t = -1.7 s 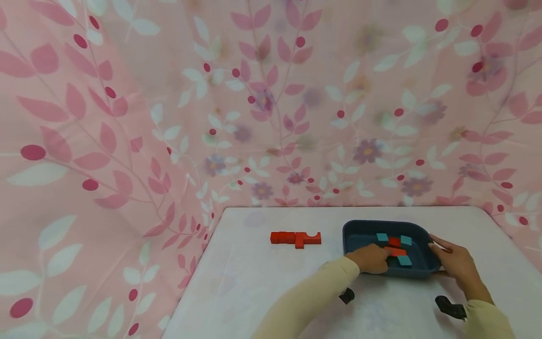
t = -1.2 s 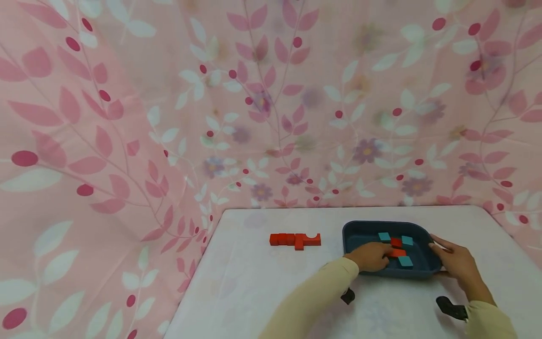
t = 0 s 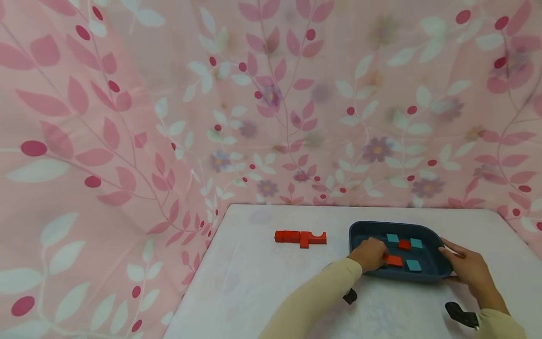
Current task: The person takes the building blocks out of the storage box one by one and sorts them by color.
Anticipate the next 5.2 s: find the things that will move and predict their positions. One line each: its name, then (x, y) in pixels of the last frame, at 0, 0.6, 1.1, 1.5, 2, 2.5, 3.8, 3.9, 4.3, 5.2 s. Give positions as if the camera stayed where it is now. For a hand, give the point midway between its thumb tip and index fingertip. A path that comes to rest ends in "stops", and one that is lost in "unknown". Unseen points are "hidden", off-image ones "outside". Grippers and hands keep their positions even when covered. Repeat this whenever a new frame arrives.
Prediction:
orange-red rectangular block: (393, 260) (376, 237) (336, 227) (300, 223) (271, 230) (265, 237) hidden hidden (267, 237) (267, 237)
left hand: (389, 263) (371, 240) (332, 229) (296, 225) (266, 232) (260, 238) (289, 222) (300, 219) (349, 223) (405, 254)

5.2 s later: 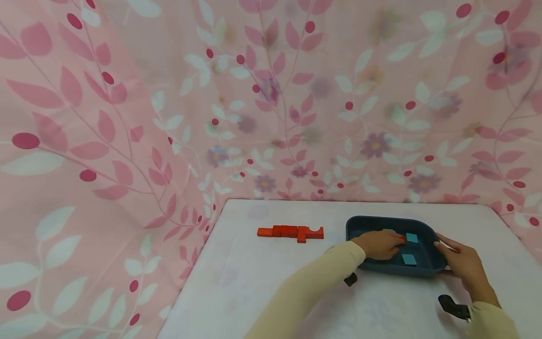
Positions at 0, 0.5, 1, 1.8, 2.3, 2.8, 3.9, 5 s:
small red cube: (401, 242) hidden hidden (383, 260) (385, 259) (368, 235) (264, 216) (250, 231)
left hand: (401, 248) (405, 252) (402, 251) (383, 265) (385, 262) (368, 239) (263, 219) (248, 234)

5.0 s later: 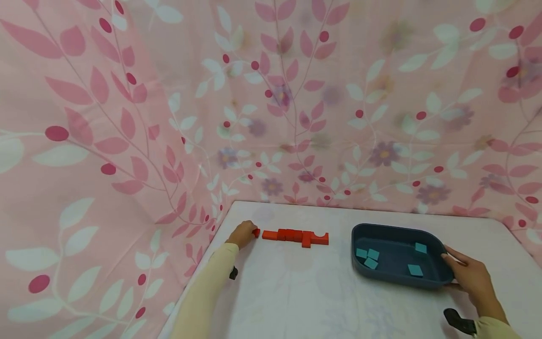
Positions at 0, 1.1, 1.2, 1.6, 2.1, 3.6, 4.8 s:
teal cube: (362, 253) (362, 253) (362, 253) (362, 253) (362, 253) (366, 252) (323, 248)
left hand: (254, 235) (258, 235) (259, 236) (281, 223) (340, 226) (369, 255) (327, 250)

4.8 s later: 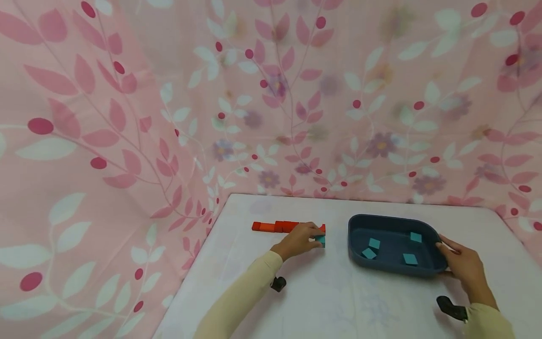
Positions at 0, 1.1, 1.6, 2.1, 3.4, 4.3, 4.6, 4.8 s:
teal cube: (320, 240) (315, 254) stops
teal cube: (374, 243) (374, 243) (374, 243) (374, 243) (376, 244) (362, 222) (335, 217) (318, 220)
left hand: (324, 242) (318, 256) (322, 259) (357, 245) (375, 249) (363, 227) (336, 219) (320, 224)

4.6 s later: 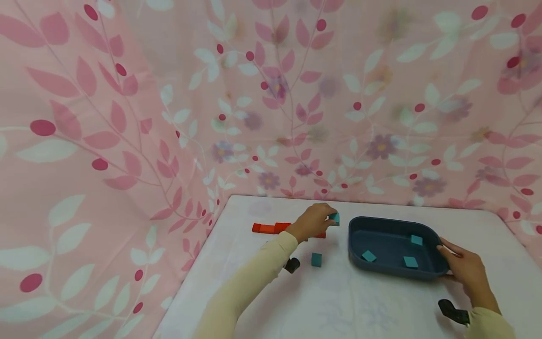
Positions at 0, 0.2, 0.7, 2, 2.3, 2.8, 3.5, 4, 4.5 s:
teal cube: (335, 218) (318, 221) (303, 242) (307, 257) stops
left hand: (336, 221) (320, 225) (305, 246) (309, 259) (309, 259) (325, 247) (373, 251) (374, 259) (373, 256)

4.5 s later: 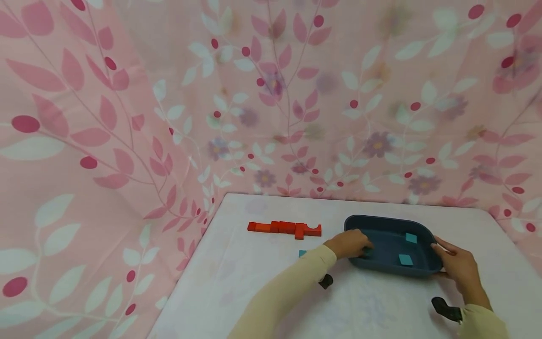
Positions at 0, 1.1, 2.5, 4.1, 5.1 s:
teal cube: (366, 250) (299, 236) (294, 254) stops
teal cube: (411, 238) (411, 238) (411, 238) hidden (417, 257)
left hand: (369, 255) (300, 242) (297, 258) (417, 255) (416, 265)

